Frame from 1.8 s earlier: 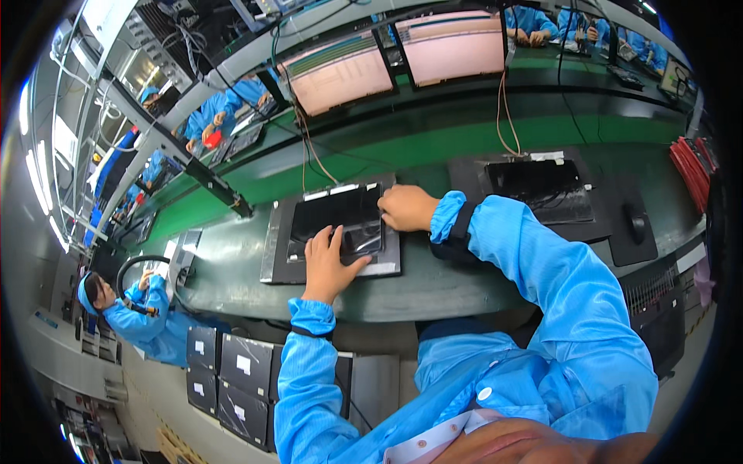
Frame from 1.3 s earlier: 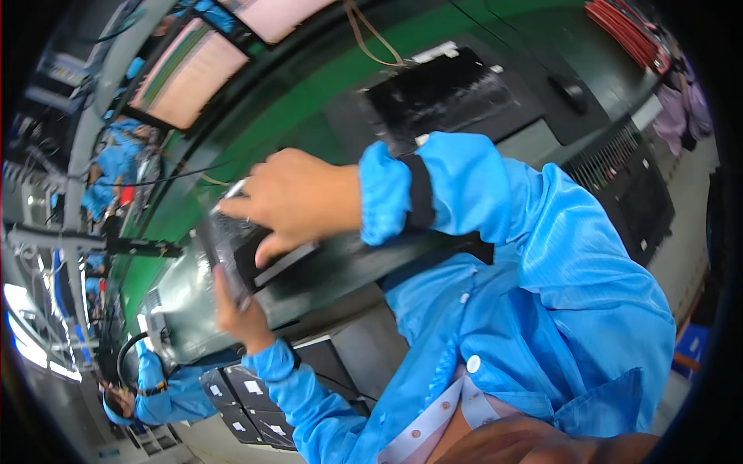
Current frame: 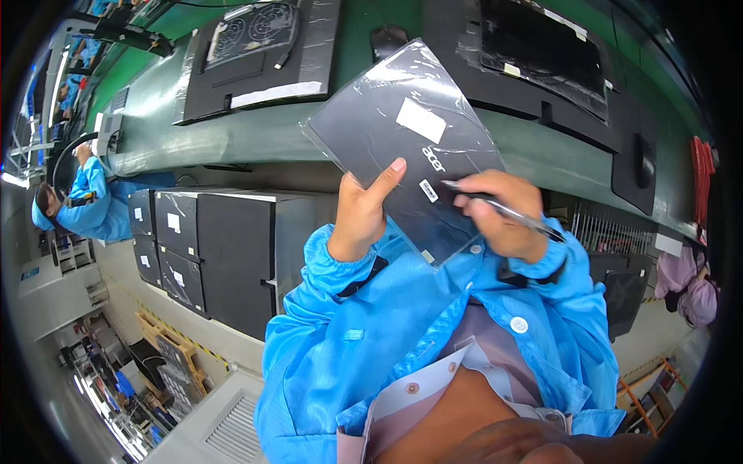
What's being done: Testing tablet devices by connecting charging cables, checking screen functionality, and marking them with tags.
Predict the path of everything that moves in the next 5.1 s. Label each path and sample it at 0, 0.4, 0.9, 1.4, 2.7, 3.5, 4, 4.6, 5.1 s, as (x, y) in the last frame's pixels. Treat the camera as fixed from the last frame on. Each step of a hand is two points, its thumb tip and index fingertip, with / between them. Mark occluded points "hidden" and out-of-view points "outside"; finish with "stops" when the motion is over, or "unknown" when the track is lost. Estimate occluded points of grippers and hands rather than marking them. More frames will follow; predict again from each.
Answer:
film-wrapped Acer tablet: (404, 148) (404, 149) (246, 230) (237, 232) stops
black pen: (502, 209) (480, 207) (530, 154) (507, 125) hidden (515, 125) stops
left hand: (397, 162)/(399, 145) (400, 161)/(401, 144) (222, 243)/(229, 229) (225, 260)/(223, 275) (331, 87)/(315, 62) (421, 113)/(430, 100) (436, 121)/(445, 112) (476, 155)/(486, 111) (477, 157)/(484, 121)
right hand: (476, 206)/(469, 185) (444, 201)/(438, 189) (542, 152)/(543, 130) (531, 140)/(538, 121) (371, 82)/(378, 35) (594, 287)/(614, 295) (590, 286)/(608, 290) (593, 288)/(611, 291) (603, 184)/(624, 168)

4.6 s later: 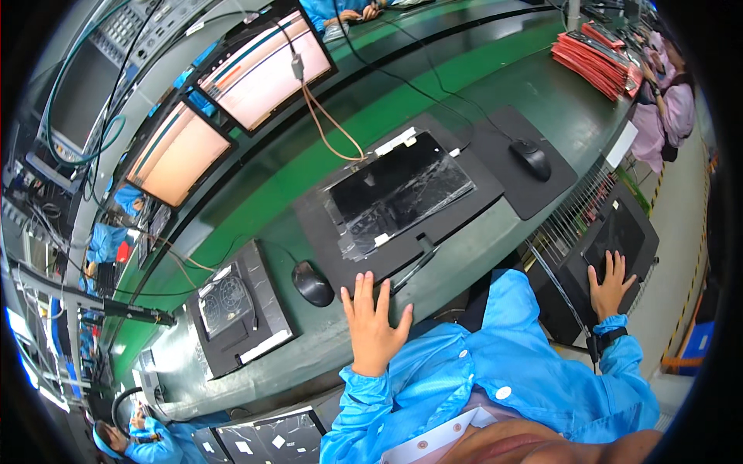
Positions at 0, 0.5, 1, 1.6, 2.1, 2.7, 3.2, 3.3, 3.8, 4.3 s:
film-wrapped gray tablet: (398, 194) (398, 194) (398, 194) (400, 189) (407, 181) (346, 354) (360, 335) (361, 336) (301, 433) outside
black pen: (414, 268) (414, 268) (414, 268) (414, 268) (414, 268) (413, 268) (426, 350) (427, 349) (443, 270) (417, 255)
left hand: (406, 308)/(387, 280) (407, 309)/(391, 286) (401, 310)/(385, 285) (439, 228)/(419, 192) (384, 218)/(387, 189) (330, 373)/(332, 354) (360, 344)/(364, 330) (361, 344)/(366, 329) (289, 455)/(291, 443) outside
right hand: (594, 271)/(610, 252) (508, 229)/(509, 203) (481, 197)/(476, 174) (457, 157)/(454, 152) (460, 146)/(460, 120) (434, 265)/(431, 257) (401, 352)/(387, 347) (402, 351)/(389, 346) (440, 258)/(432, 244) (441, 244)/(436, 224)

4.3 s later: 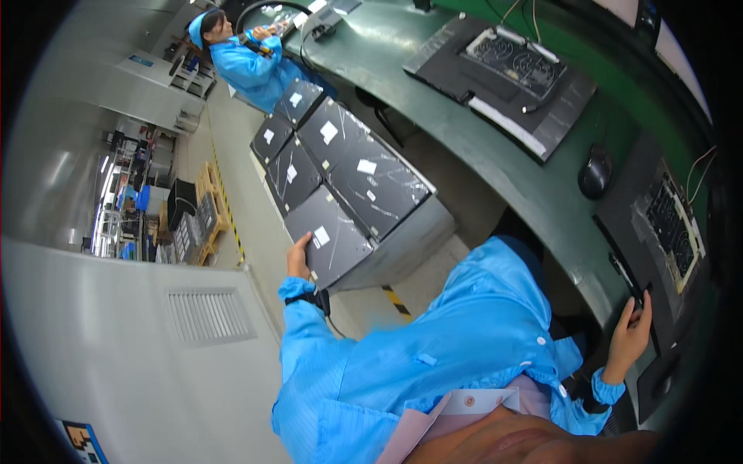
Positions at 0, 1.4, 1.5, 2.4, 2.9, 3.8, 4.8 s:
film-wrapped gray tablet: (327, 235) hidden hidden hidden (451, 305) stops
black-screened tablet: outside outside outside (563, 451) (608, 458) (579, 190) (578, 198)
black charging cable with white plug: hidden (672, 343) (672, 343) (672, 343) (672, 343) (681, 333) (623, 290)
left hand: (306, 234)/(304, 236) (595, 272)/(596, 270) (596, 270)/(596, 269) (573, 331)/(575, 333) (585, 364)/(579, 371) (545, 202)/(563, 200) (554, 217)/(568, 213)
right hand: (634, 303)/(647, 293) (652, 395)/(663, 400) (644, 404)/(654, 410) (542, 451)/(563, 454) unknown

